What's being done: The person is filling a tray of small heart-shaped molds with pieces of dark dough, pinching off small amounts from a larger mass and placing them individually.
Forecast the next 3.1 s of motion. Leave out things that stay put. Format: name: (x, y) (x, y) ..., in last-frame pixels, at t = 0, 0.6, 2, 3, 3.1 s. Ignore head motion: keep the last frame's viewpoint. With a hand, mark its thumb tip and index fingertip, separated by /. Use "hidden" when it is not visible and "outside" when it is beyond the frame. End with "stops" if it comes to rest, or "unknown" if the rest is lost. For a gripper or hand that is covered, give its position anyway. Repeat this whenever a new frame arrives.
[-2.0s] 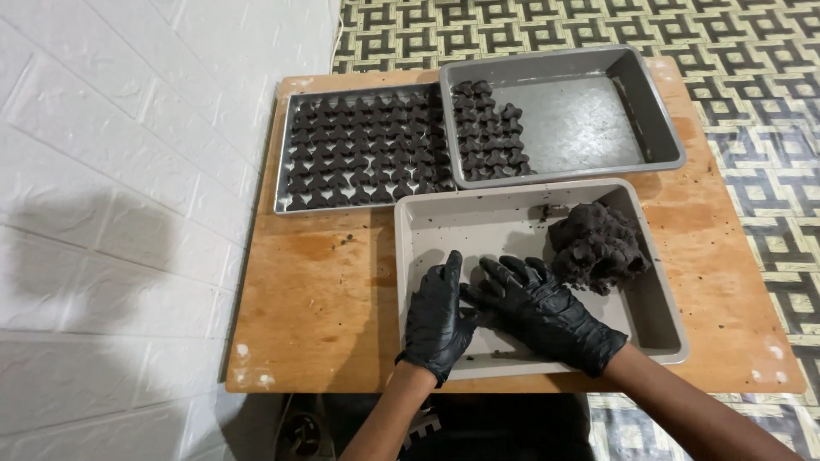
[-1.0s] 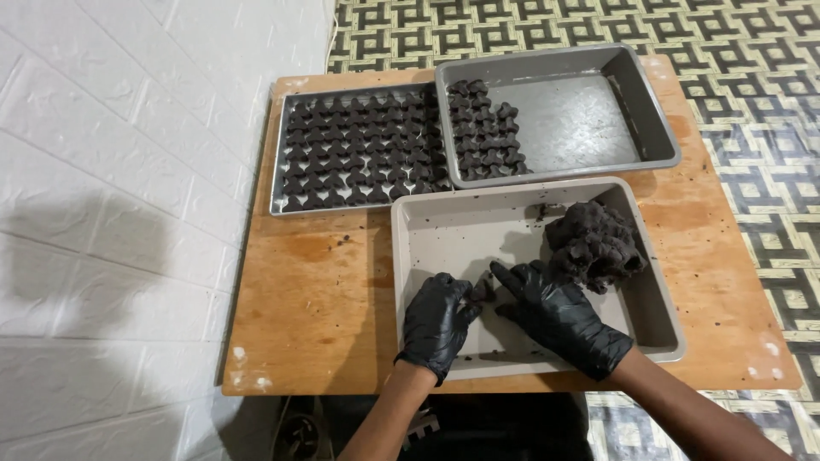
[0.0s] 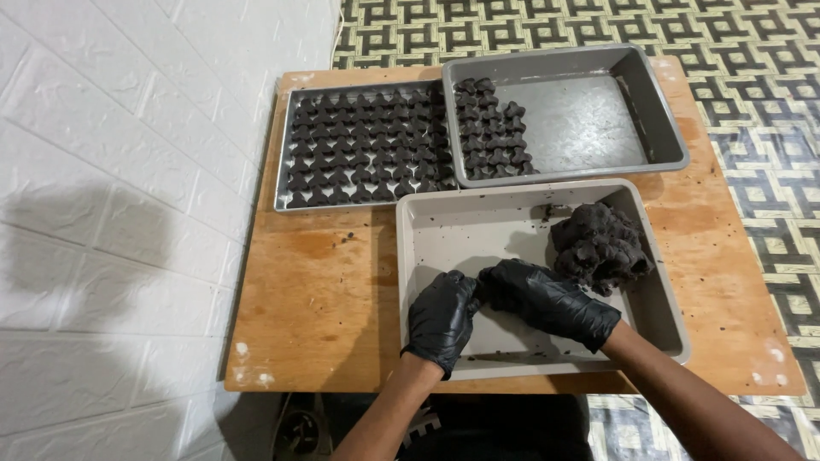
small metal dough cutter: (479, 292) (480, 292) (465, 270) stops
left hand: (479, 298)/(472, 276) (480, 296)/(470, 275) (464, 280)/(451, 263) stops

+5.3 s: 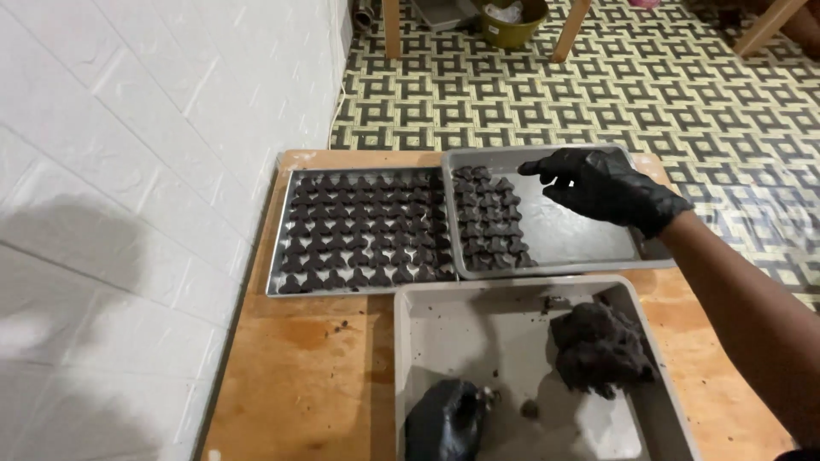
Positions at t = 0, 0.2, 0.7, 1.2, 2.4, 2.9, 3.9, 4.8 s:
small metal dough cutter: (487, 397) (489, 394) (484, 391) (468, 388) (473, 393) (481, 405) (470, 396) (482, 404)
small dark dough scrap: (529, 410) (529, 410) (518, 414) (508, 419) hidden hidden hidden hidden
left hand: (475, 434)/(470, 442) (480, 396)/(473, 393) (475, 402)/(480, 372) (470, 402)/(457, 368) (479, 399)/(470, 372) (486, 411)/(481, 380) (477, 396)/(471, 376) (485, 411)/(483, 380)
right hand: (549, 192)/(531, 169) (559, 328)/(542, 312) (518, 384)/(499, 375) (516, 427)/(502, 408) (583, 389)/(557, 352) (551, 404)/(541, 392) (528, 410)/(523, 394) (556, 405)/(557, 381)

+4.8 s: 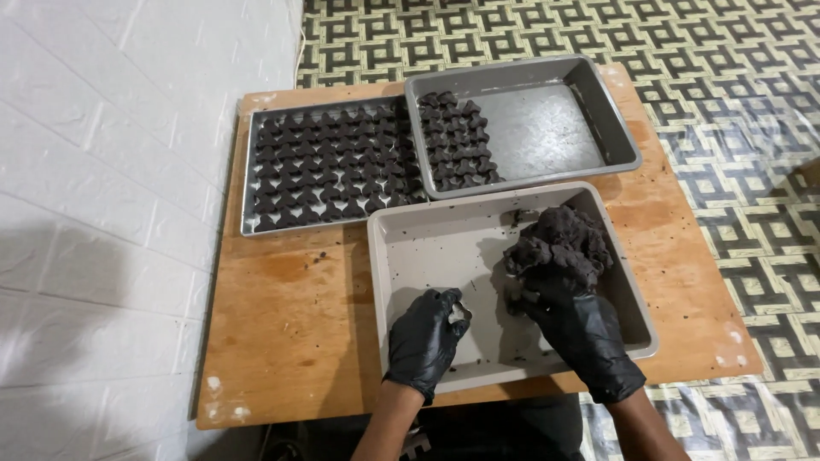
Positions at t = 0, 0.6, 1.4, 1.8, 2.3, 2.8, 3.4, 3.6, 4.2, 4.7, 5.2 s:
shaped dark dough piece: (515, 302) (507, 305) (471, 309) (468, 307) (466, 314) (465, 312) (465, 309) (466, 309) (467, 310) (464, 312) (460, 311)
left hand: (461, 318)/(458, 291) (463, 318)/(459, 291) (464, 318)/(460, 293) (470, 317)/(459, 293) (470, 325)/(459, 300) (471, 317)/(458, 303) (468, 317)/(452, 294) (469, 321)/(454, 304) (455, 320)/(453, 291) (455, 329)/(447, 296) (445, 329)/(454, 309)
right hand: (524, 302)/(524, 281) (504, 313)/(503, 300) (484, 315)/(470, 304) (463, 319)/(465, 296) (470, 309)/(469, 291) (467, 298)/(470, 298) (459, 300)/(456, 295) (464, 298)/(461, 291) (474, 304)/(467, 288) (480, 308)/(464, 289) (491, 320)/(457, 305)

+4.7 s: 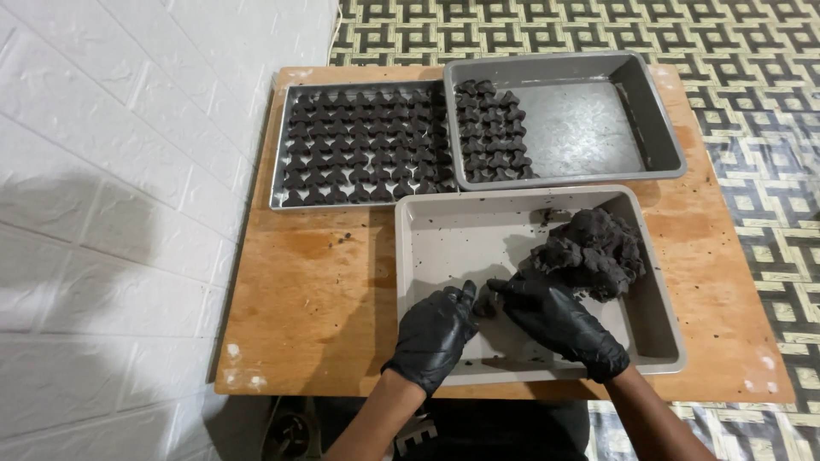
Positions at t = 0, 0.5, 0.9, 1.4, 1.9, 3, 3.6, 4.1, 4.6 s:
left hand: (475, 322)/(470, 288) (464, 321)/(476, 302) (474, 310)/(475, 320) (468, 314)/(471, 325) (476, 312)/(471, 321) (468, 328)/(468, 314) (479, 343)/(469, 309) (474, 338)/(457, 305) (477, 337)/(464, 301)
right hand: (504, 304)/(489, 283) (516, 317)/(482, 298) (528, 326)/(491, 301) (532, 321)/(484, 298) (517, 307)/(492, 283) (477, 299)/(466, 283) (513, 306)/(490, 288) (492, 314)/(468, 301) (492, 313)/(470, 292)

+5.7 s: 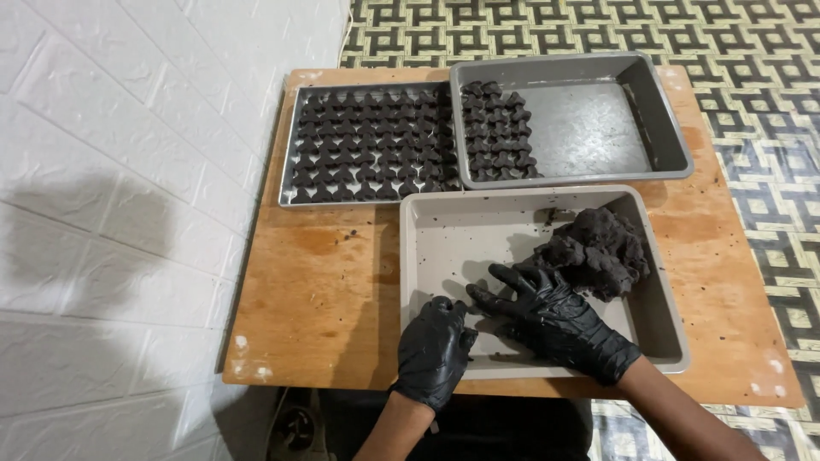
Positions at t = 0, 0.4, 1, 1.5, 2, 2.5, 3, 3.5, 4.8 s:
left hand: (471, 332)/(464, 302) (468, 328)/(452, 297) (473, 332)/(463, 298) (473, 330)/(462, 297) (470, 316)/(469, 317) (473, 308)/(468, 310) (468, 308)/(468, 309) (463, 306)/(466, 308) (479, 313)/(473, 301)
right hand: (495, 325)/(471, 293) (494, 330)/(470, 306) (495, 331)/(476, 287) (501, 327)/(476, 301) (493, 318)/(476, 276) (486, 321)/(477, 276) stops

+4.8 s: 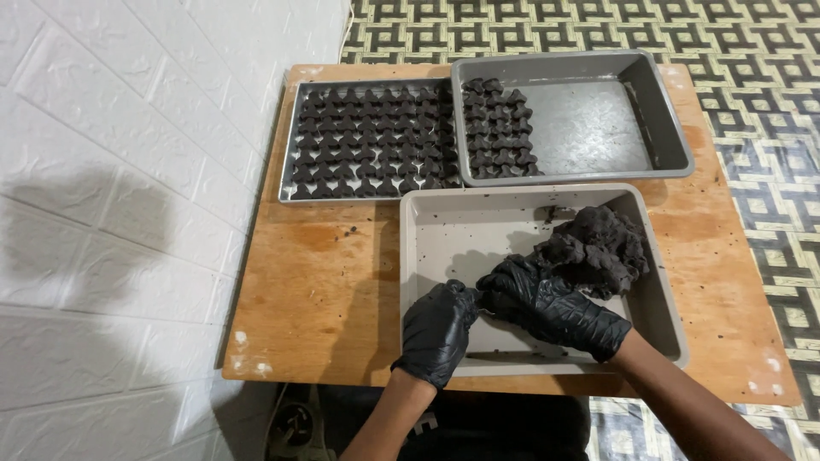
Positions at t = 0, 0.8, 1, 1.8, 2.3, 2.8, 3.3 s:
small metal dough cutter: (479, 300) (481, 285) (472, 292) (459, 301) stops
left hand: (478, 311)/(472, 299) (471, 289)/(484, 263) (471, 291)/(488, 274) (453, 284)/(468, 267) (449, 279)/(462, 274) (456, 279)/(467, 278) (454, 280)/(465, 270)
right hand: (496, 313)/(483, 276) (477, 305)/(491, 283) (474, 305)/(485, 294) (531, 277)/(508, 260) (473, 318)/(475, 289) stops

